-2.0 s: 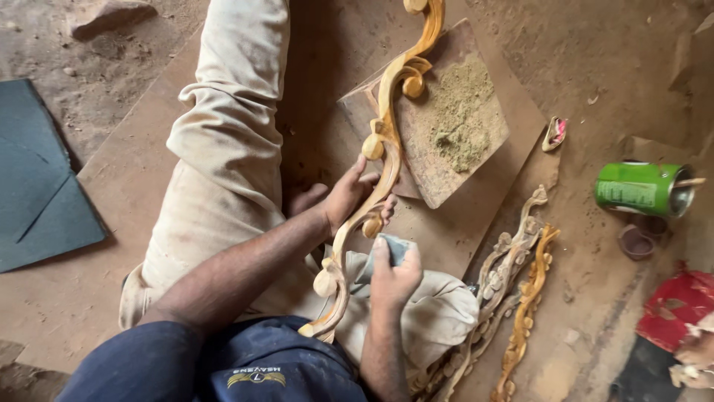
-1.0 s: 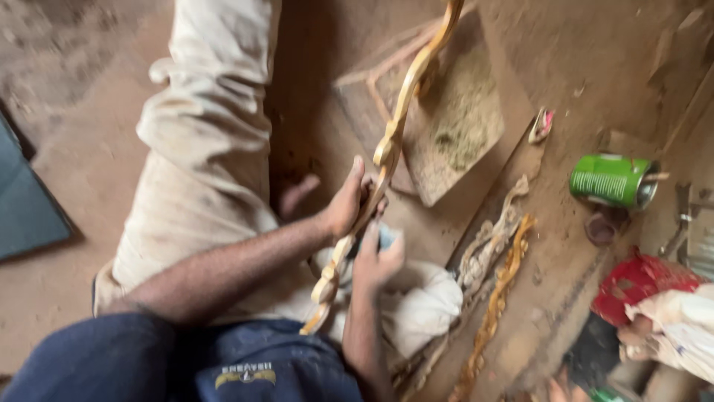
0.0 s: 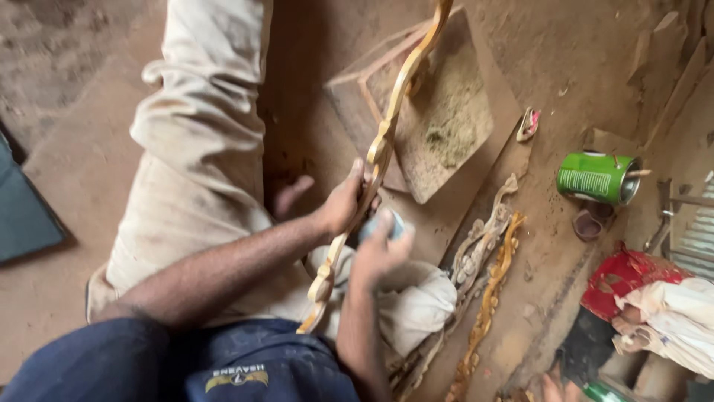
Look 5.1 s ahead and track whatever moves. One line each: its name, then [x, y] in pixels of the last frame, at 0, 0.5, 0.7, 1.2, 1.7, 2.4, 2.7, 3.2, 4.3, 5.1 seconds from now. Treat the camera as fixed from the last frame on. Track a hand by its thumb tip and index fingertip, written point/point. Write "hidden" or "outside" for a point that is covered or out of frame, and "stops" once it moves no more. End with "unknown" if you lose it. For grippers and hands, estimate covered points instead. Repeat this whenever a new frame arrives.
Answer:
small folded blue-grey sandpaper: [382, 227] [366, 238] [421, 232] [356, 239] [388, 251] [360, 252] [362, 251] [368, 237] [356, 243] [375, 230]
left hand: [358, 157]/[377, 189] [368, 164]/[385, 190] [365, 166]/[379, 192] [372, 168]/[384, 195] [375, 172]/[385, 193] [373, 174]/[380, 187] [373, 176]/[377, 192] [378, 188]/[378, 207] [372, 188]/[376, 209] [371, 182]/[377, 204]
right hand: [386, 213]/[384, 219] [372, 224]/[372, 229] [442, 224]/[440, 229] [350, 231]/[358, 242] [406, 231]/[400, 239] [373, 207]/[379, 215] [379, 211]/[383, 213] [385, 214]/[381, 223] [375, 232]/[370, 226] [373, 233]/[367, 220]

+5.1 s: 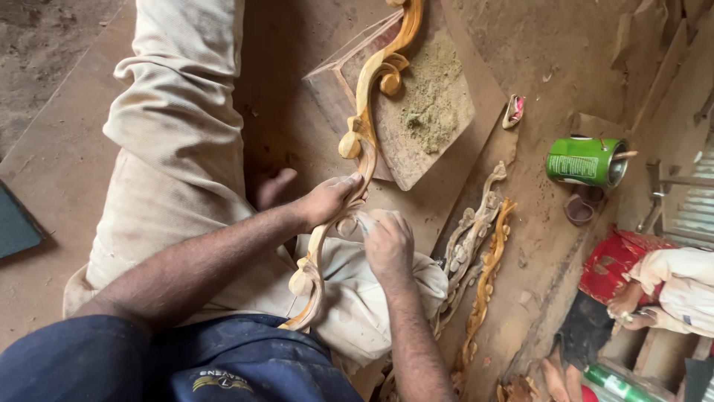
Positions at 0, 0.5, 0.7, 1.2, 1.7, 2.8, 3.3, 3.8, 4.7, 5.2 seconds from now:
small folded blue-grey sandpaper: [364, 223] [358, 226] [373, 218] [356, 207] [375, 206] [373, 196] [368, 208] [372, 170] [373, 155] [389, 152]
left hand: [357, 176]/[364, 198] [356, 177]/[364, 198] [357, 180]/[365, 200] [358, 178]/[365, 200] [353, 175]/[364, 200] [351, 174]/[365, 199] [352, 171]/[364, 200] [353, 182]/[358, 204] [350, 177]/[357, 202] [366, 196]/[372, 198]
right hand: [361, 226]/[354, 213] [349, 231]/[346, 224] [363, 219]/[365, 216] [361, 216]/[366, 219] [368, 206]/[376, 208] [378, 213]/[369, 205] [377, 211]/[374, 203] [374, 174]/[376, 168] [376, 154]/[377, 146] [382, 155]/[389, 147]

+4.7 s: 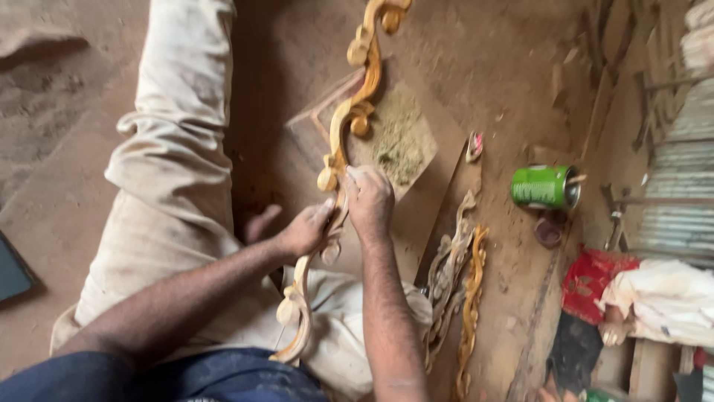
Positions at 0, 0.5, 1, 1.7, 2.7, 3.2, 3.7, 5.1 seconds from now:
small folded blue-grey sandpaper: [350, 175] [365, 172] [351, 154] [345, 159] [347, 150] [350, 157] [364, 176] [330, 174]
left hand: [330, 198]/[337, 221] [346, 215]/[351, 217] [349, 214]/[354, 215] stops
right hand: [353, 174]/[353, 167] [358, 174]/[364, 168] [342, 160]/[356, 159] [343, 164]/[349, 162] [342, 155]/[356, 155] [343, 150]/[355, 150] [346, 159]/[359, 160] [342, 180]/[333, 173]

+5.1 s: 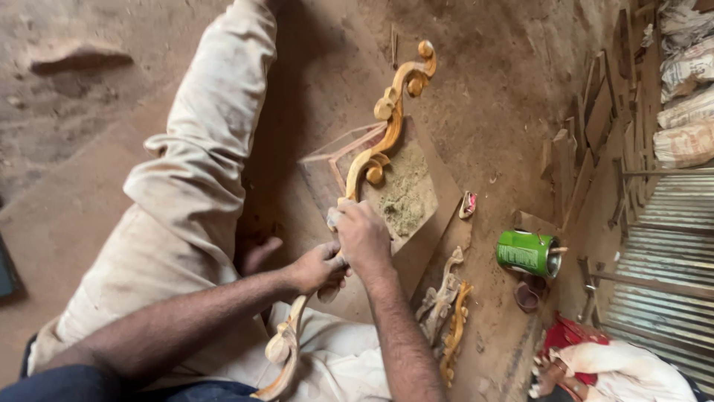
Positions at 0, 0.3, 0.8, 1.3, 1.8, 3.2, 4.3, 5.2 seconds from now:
carved wooden scroll trim: [350, 197] [353, 199] [352, 200] [350, 199] [352, 196] [349, 198] [347, 195] [456, 183]
small folded blue-grey sandpaper: [336, 217] [339, 218] [350, 219] [341, 234] [345, 218] [348, 229] [367, 208] [376, 344]
left hand: [350, 256]/[350, 262] [349, 262]/[351, 265] [351, 255]/[351, 261] [348, 255]/[351, 262] [348, 255]/[348, 260] [351, 268]/[349, 267] [342, 266]/[343, 258] [448, 183]/[452, 177]
right hand: [346, 223]/[338, 216] [349, 232]/[341, 218] [351, 233]/[346, 224] [346, 241]/[338, 231] [339, 210]/[348, 210] [352, 207]/[355, 211] [363, 204]/[371, 207] [393, 329]/[394, 324]

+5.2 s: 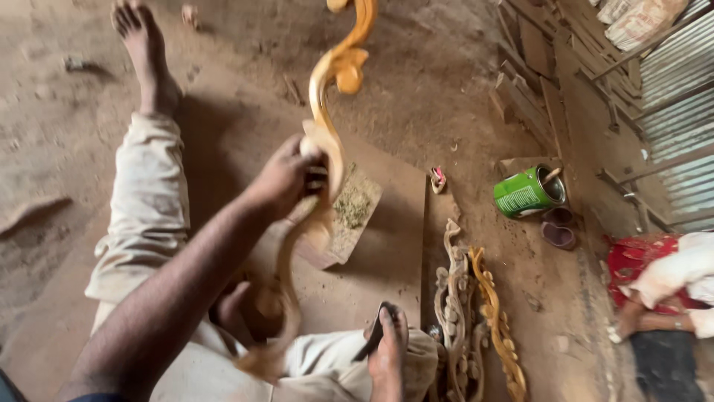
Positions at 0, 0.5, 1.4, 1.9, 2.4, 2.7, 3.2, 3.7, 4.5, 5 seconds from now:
carved wooden scroll trim: [329, 145] [325, 255] [314, 256] [304, 249] [303, 252] [307, 254] [309, 252] stops
small folded blue-grey sandpaper: [376, 332] [407, 314] [357, 346] [320, 262] [326, 270] [327, 280] [324, 269] [331, 267] [340, 277] [346, 293]
left hand: [318, 149]/[326, 143] [310, 260]/[316, 245] [318, 232]/[326, 205] [291, 177]/[290, 157] [290, 179]/[290, 152] [290, 180]/[288, 154] stops
right hand: [385, 310]/[387, 306] [391, 310]/[405, 291] [347, 342]/[349, 328] [319, 265]/[318, 252] [319, 258]/[317, 250] [322, 277]/[322, 266] [321, 268]/[322, 261] [319, 255]/[324, 250] [319, 258]/[323, 254] [329, 279]/[335, 280]

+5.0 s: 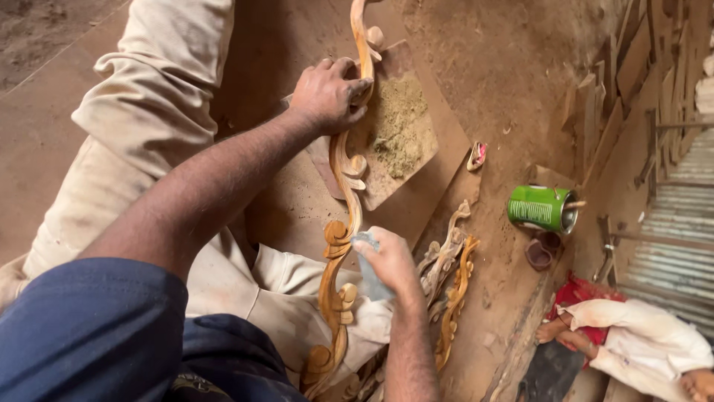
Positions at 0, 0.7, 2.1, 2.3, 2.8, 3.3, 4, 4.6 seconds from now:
small folded blue-grey sandpaper: [370, 264] [360, 259] [342, 226] [366, 242] [332, 270] [355, 227] [347, 235] [349, 225]
right hand: [359, 242]/[362, 244] [357, 226]/[362, 231] [337, 220]/[339, 220] [366, 219]/[367, 213] [342, 236]/[338, 233] [353, 212]/[360, 222] [348, 212]/[355, 222] [345, 216]/[357, 226]

